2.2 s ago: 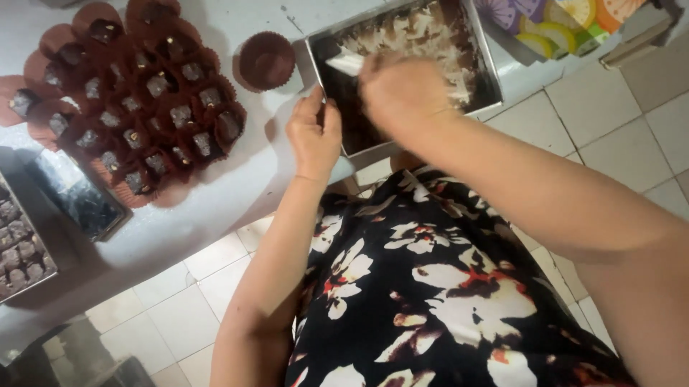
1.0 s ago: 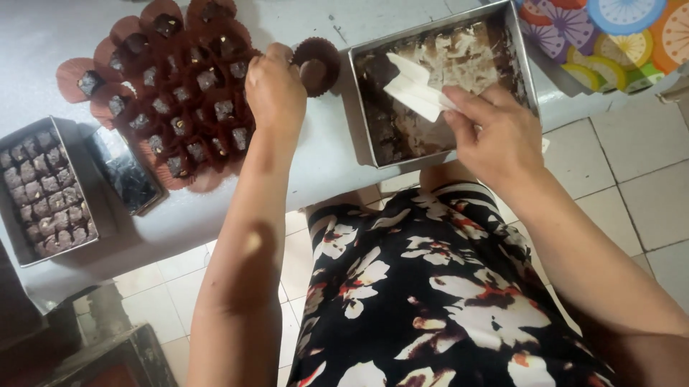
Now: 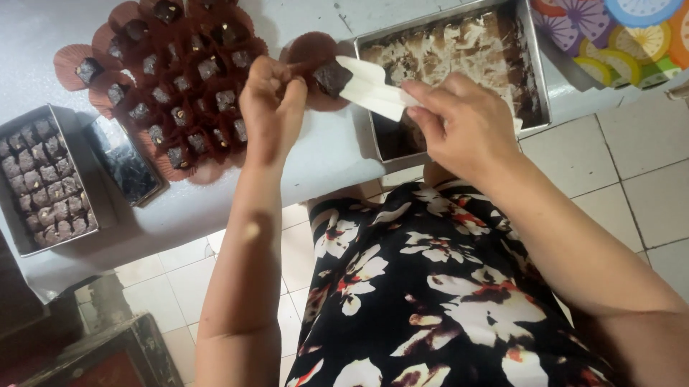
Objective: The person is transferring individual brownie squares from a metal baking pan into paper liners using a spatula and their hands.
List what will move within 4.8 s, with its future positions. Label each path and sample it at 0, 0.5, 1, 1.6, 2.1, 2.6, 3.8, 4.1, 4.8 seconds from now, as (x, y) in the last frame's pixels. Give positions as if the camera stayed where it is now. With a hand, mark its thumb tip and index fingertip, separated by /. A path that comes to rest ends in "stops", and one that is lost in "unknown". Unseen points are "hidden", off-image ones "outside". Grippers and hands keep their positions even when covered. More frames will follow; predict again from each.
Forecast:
white spatula: (407, 104) (396, 111) (460, 75) (437, 78) (403, 75) (423, 69) (448, 81) (458, 91) (403, 107)
metal baking pan with parchment: (450, 77) (450, 77) (450, 77) (450, 77) (445, 79) (436, 82) (444, 75) stops
brownie square: (333, 77) (325, 99) (205, 190) (185, 187) stops
brown paper liner: (320, 82) (320, 107) (208, 185) (182, 187) stops
brownie square: hidden hidden hidden hidden hidden hidden (389, 49) (399, 54) (330, 88)
brown paper liner: hidden (311, 60) (311, 60) (311, 60) (311, 60) (311, 60) (317, 54) (318, 56) (321, 91)
left hand: (296, 84)/(290, 82) (331, 109)/(301, 87) (229, 179)/(212, 172) (362, 123)/(341, 95) (370, 122)/(358, 90) (368, 121)/(356, 90) (320, 73)/(301, 52) (295, 75)/(291, 64) (299, 94)/(290, 94)
right hand: (413, 111)/(404, 85) (417, 116)/(392, 95) (472, 75)/(466, 54) (429, 76)/(447, 67) (420, 73)/(424, 72) (469, 76)/(456, 79) (450, 92)/(451, 62) (469, 100)/(463, 75) (411, 116)/(397, 94)

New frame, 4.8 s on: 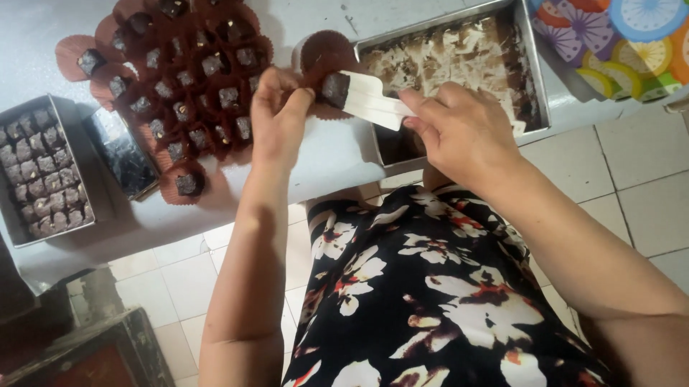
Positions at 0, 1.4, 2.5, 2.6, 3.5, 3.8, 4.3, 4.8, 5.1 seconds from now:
white spatula: (407, 112) (420, 99) (400, 118) (399, 123) (438, 116) (448, 111) (422, 118) (441, 115) (438, 117)
brownie square: (335, 89) (219, 169) stops
brown paper liner: (326, 92) (216, 170) stops
brownie square: hidden hidden (381, 104) (381, 104) (382, 83) (393, 68) (356, 79) (375, 75) (372, 78)
left hand: (304, 94)/(295, 94) (379, 143)/(357, 103) (370, 140)/(364, 98) (369, 140)/(366, 98) (363, 125)/(350, 100) (307, 70)/(288, 47) (281, 66)/(287, 57) (307, 77)/(303, 66) (296, 57)/(301, 46)
right hand: (415, 121)/(402, 98) (431, 99)/(449, 101) (443, 126)/(445, 138) (439, 135)/(440, 138) (446, 121)/(450, 117) (464, 125)/(455, 95) (433, 127)/(426, 108) (446, 126)/(443, 104) (444, 128)/(442, 106)

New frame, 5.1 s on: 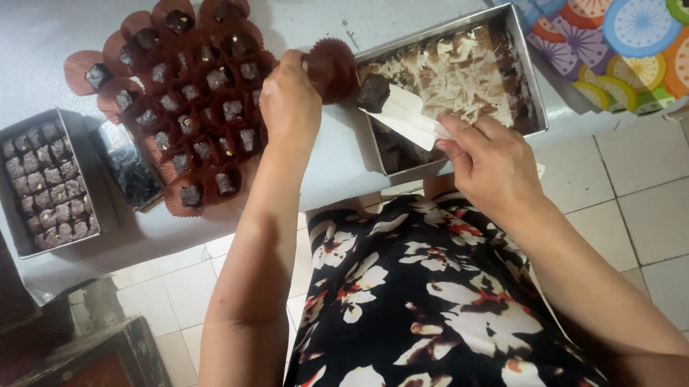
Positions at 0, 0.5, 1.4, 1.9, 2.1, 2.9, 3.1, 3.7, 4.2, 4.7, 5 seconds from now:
white spatula: (437, 130) (414, 126) (425, 140) (443, 129) (414, 131) (416, 130) (400, 152) (415, 140) (457, 124) (461, 124) (418, 132)
brownie square: (372, 92) (343, 94) (271, 173) (253, 172) stops
brown paper liner: (326, 73) (328, 84) (275, 173) (251, 174) stops
brownie square: hidden hidden hidden hidden hidden (382, 130) (382, 130) (381, 109) (396, 79) (401, 77) (345, 98)
left hand: (298, 72)/(303, 61) (291, 81)/(291, 75) (284, 173)/(270, 157) (345, 161)/(317, 133) (401, 172)/(359, 115) (401, 164)/(359, 110) (397, 166)/(359, 114) (401, 162)/(365, 110) (366, 101)/(357, 60) (298, 77)/(295, 64) (301, 84)/(294, 87)
right hand: (443, 141)/(441, 120) (424, 136)/(416, 115) (433, 152)/(424, 139) (445, 134)/(454, 127) (436, 126)/(448, 137) (459, 137)/(456, 145) (433, 167)/(439, 156) (437, 157)/(433, 139) (466, 130)/(459, 113) (468, 131)/(465, 114) (426, 144)/(419, 120)

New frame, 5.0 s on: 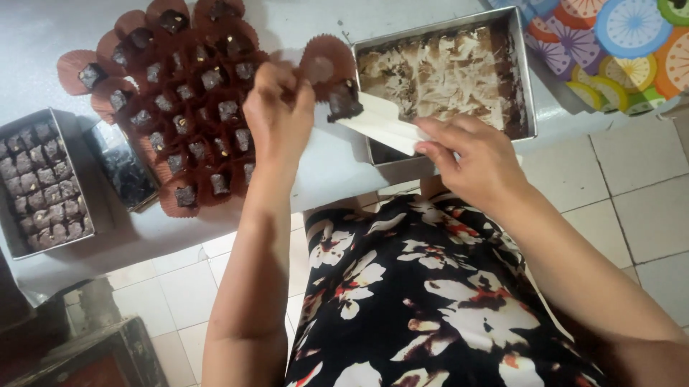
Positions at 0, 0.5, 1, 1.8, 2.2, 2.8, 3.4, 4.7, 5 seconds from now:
white spatula: (416, 135) (399, 151) (480, 116) (420, 123) (450, 133) (459, 133) (432, 133) (410, 116) (421, 132)
brownie square: (343, 101) (325, 133) (295, 158) (280, 162) stops
brown paper liner: (323, 71) (324, 139) (293, 156) (277, 162) stops
brownie square: (379, 144) (379, 144) (379, 144) (379, 144) (379, 144) (379, 144) (372, 131) (332, 122) (337, 152)
brown paper liner: hidden (324, 74) (324, 74) (324, 74) (324, 74) (324, 74) (324, 74) (331, 115) (330, 148)
left hand: (299, 86)/(292, 90) (332, 140)/(306, 127) (308, 159)/(285, 148) (384, 164)/(357, 115) (390, 156)/(358, 106) (385, 156)/(357, 106) (383, 152)/(359, 113) (308, 122)/(297, 120) (353, 152)/(332, 128)
right hand: (424, 147)/(416, 123) (401, 158)/(418, 153) (487, 120)/(486, 94) (406, 138)/(428, 157) (462, 123)/(468, 141) (457, 139)/(467, 131) (437, 136)/(421, 122) (416, 128)/(401, 102) (439, 134)/(405, 124)

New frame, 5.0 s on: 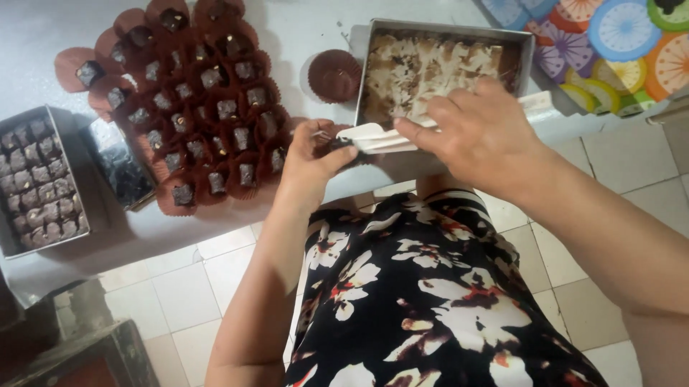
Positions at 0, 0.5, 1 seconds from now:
white spatula: (420, 129) (505, 82) hidden
left hand: (352, 149)/(331, 125) (342, 150)/(322, 140) (330, 174)/(335, 128)
right hand: (438, 130)/(404, 121) (499, 130)/(507, 132) unknown

